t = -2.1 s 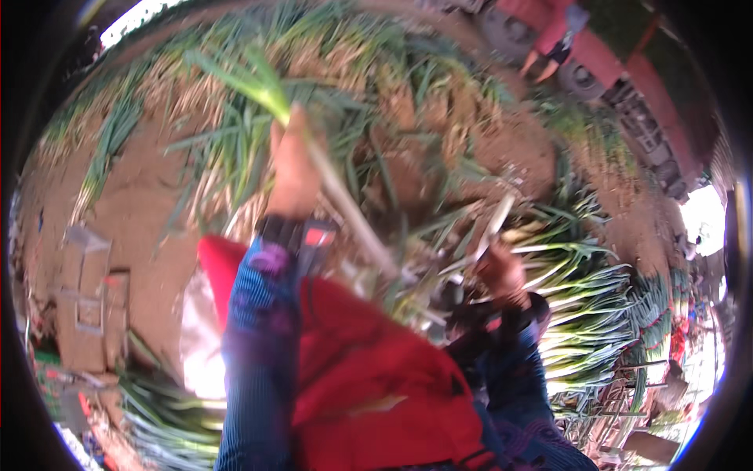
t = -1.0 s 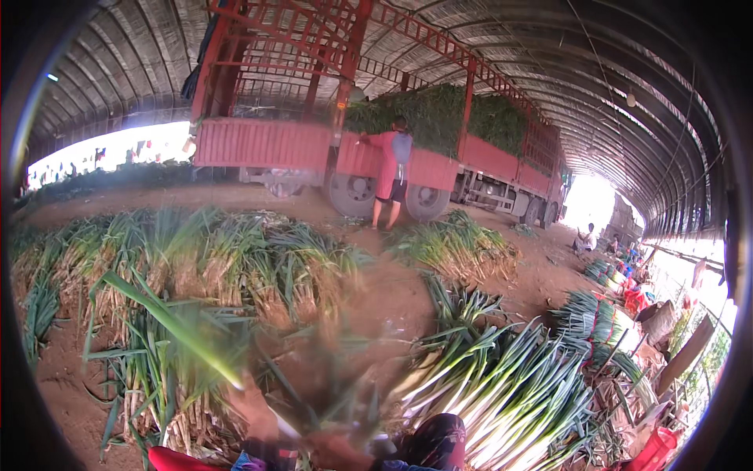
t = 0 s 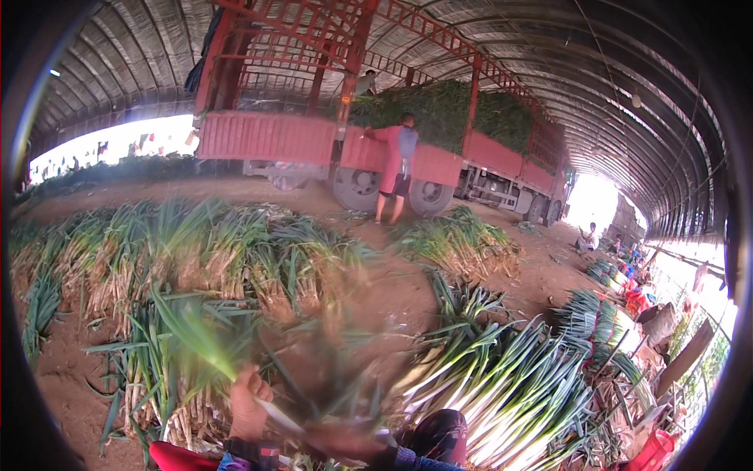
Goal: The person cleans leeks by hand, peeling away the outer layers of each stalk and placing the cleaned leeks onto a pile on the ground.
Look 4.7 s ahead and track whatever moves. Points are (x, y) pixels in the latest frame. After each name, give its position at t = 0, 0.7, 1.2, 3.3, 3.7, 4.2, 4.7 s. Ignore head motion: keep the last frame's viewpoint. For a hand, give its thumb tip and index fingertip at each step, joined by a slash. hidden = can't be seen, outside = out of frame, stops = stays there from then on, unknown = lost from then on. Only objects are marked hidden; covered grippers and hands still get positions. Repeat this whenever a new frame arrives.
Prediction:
leek with white stalk and green leaves: (239, 382) (272, 409) (305, 413) hidden hidden hidden hidden
left hand: (246, 364)/(253, 373) (209, 351)/(216, 356) (173, 345)/(182, 347) (167, 360)/(171, 358) (156, 365)/(157, 360) (163, 365)/(166, 361) (166, 368)/(167, 363)
right hand: (317, 440)/(306, 430) (378, 442)/(369, 447) (436, 433)/(418, 436) (383, 341)/(380, 341) (288, 413)/(285, 414) (248, 445)/(251, 445) (258, 427)/(260, 431)

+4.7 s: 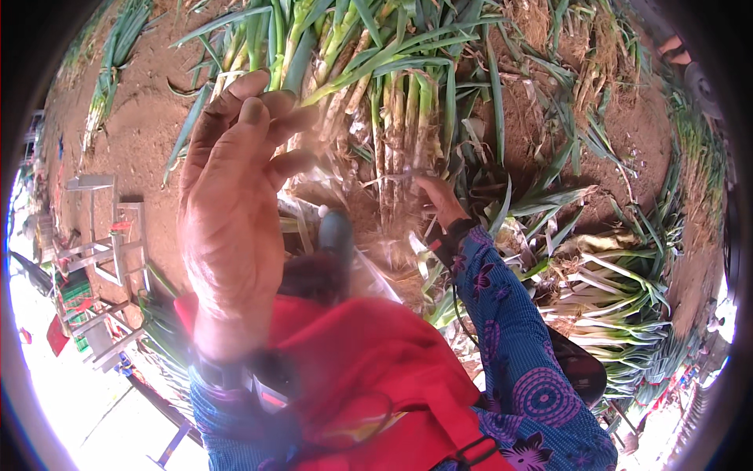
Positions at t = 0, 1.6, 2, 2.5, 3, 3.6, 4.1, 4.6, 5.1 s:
thick leek with broad green leaves: hidden (620, 319) (634, 311) (559, 254) (595, 298) (579, 229) (563, 247) (566, 275) (563, 279)
left hand: (238, 119)/(263, 82) (606, 332)/(620, 302) (636, 269)/(656, 238) (596, 288)/(587, 268) (606, 254)/(603, 256) (619, 288)/(603, 266) (571, 312)/(564, 289) (558, 309)/(561, 287) (552, 317)/(571, 293)
right hand: (419, 175)/(417, 175) (534, 426)/(533, 414) (545, 417)/(552, 393) (539, 320)/(531, 322) (536, 383)/(535, 362) (542, 322)/(550, 295) (534, 290)/(540, 277) (543, 340)/(547, 312) (529, 321)/(532, 294)

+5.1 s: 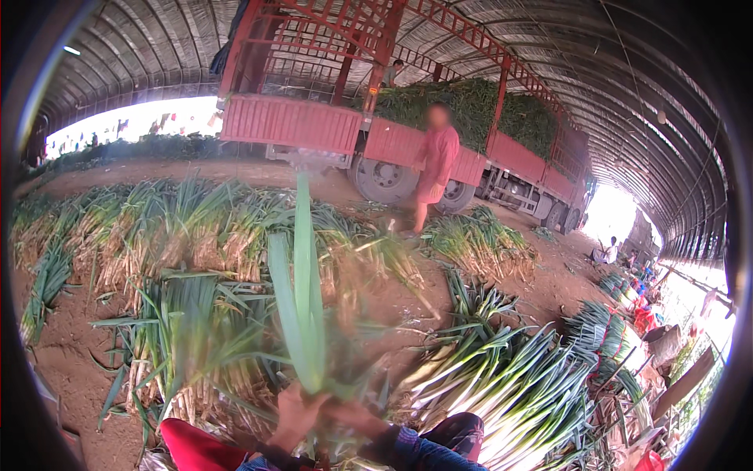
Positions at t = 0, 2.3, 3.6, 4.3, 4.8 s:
thick leek with broad green leaves: (312, 379) (257, 347) (282, 380) (234, 377) (238, 358)
left hand: (324, 395)/(317, 379) (267, 353)/(268, 344) (287, 359)/(282, 353) (182, 337)/(183, 342) (197, 329)/(214, 331)
right hand: (323, 409)/(319, 402) (340, 404)/(329, 385) (320, 446)/(317, 441) (414, 388)/(410, 388) (383, 383)/(381, 379)

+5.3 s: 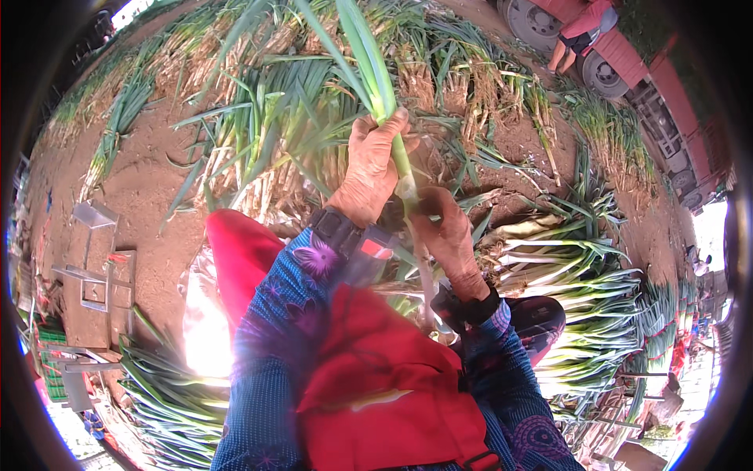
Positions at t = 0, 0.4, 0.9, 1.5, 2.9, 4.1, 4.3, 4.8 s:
thick leek with broad green leaves: (397, 147) (387, 157) (385, 172) (385, 188) (324, 157) (421, 178) (417, 181) (394, 176)
left hand: (402, 112)/(392, 109) (400, 129)/(380, 119) (394, 139)/(374, 131) (390, 152)/(378, 148) (307, 120)/(313, 121) (421, 151)/(432, 156) (430, 157)/(442, 167) (385, 140)/(422, 151)
right hand: (415, 214)/(422, 192) (418, 219)/(428, 206) (416, 220)/(421, 216) (416, 227)/(413, 228) (518, 232)/(517, 223) (431, 208)/(423, 203) (425, 222)/(417, 207) (458, 218)/(447, 213)

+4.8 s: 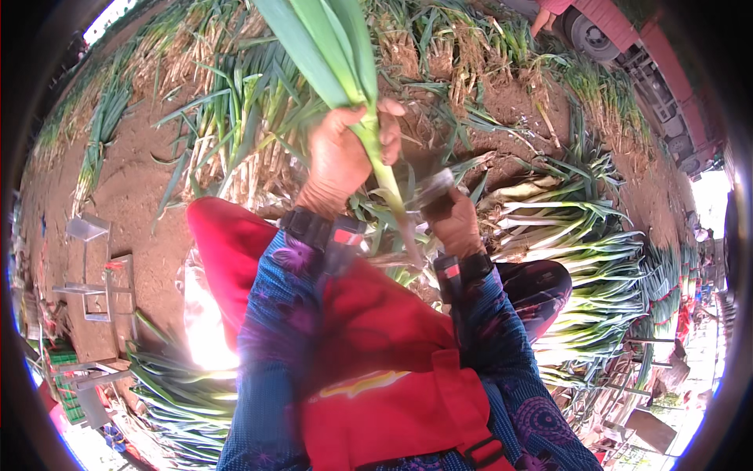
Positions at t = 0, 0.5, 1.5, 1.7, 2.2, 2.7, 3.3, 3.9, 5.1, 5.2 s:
thick leek with broad green leaves: (372, 141) (309, 136) (316, 141) (315, 142) (316, 137) (317, 143) (280, 140) (200, 157) (611, 297) (605, 322)
left hand: (358, 104)/(400, 112) (289, 81)/(310, 92) (302, 103)/(308, 116) (303, 108)/(306, 115) (308, 103)/(305, 108) (301, 109)/(300, 110) (222, 106)/(223, 116) (147, 129)/(147, 139) (359, 132)/(371, 128) (329, 127)/(341, 122)
right hand: (448, 182)/(437, 178) (514, 201)/(511, 201) (385, 207)/(386, 202) (377, 206)/(385, 188) (392, 220)/(388, 191) (405, 204)/(394, 187) (385, 246)/(378, 239) (424, 249)/(423, 243) (599, 313)/(602, 300) (598, 324)/(599, 317)

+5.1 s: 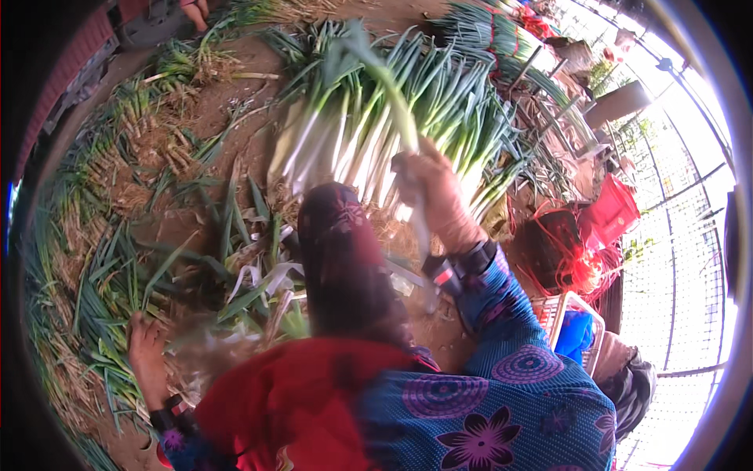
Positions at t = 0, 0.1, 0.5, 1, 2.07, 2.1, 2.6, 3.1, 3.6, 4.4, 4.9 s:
thick leek with broad green leaves: (404, 127) (446, 137) (380, 126) hidden hidden hidden hidden hidden hidden hidden hidden
slender leek with green leaves: hidden hidden hidden hidden (157, 386) (156, 384) (165, 287) (133, 300) (118, 297) (106, 324) (106, 315)
left hand: (136, 329)/(139, 311) (132, 341)/(135, 325) (121, 382)/(122, 361) (103, 377)/(106, 374) (117, 454)/(112, 444) (117, 454)/(112, 444) (107, 411)/(107, 403) (117, 322)/(126, 310) (178, 342)/(183, 337) (144, 336)/(138, 325) (157, 338)/(151, 331)
right hand: (408, 157)/(403, 138) (441, 149)/(438, 140) (379, 140)/(370, 130) (190, 294)/(190, 298) (154, 375)/(159, 379) (153, 370)/(158, 374) (177, 288)/(177, 291) (182, 321)/(172, 306) (162, 315)/(153, 301) (165, 328)/(161, 320) (171, 328)/(168, 324)

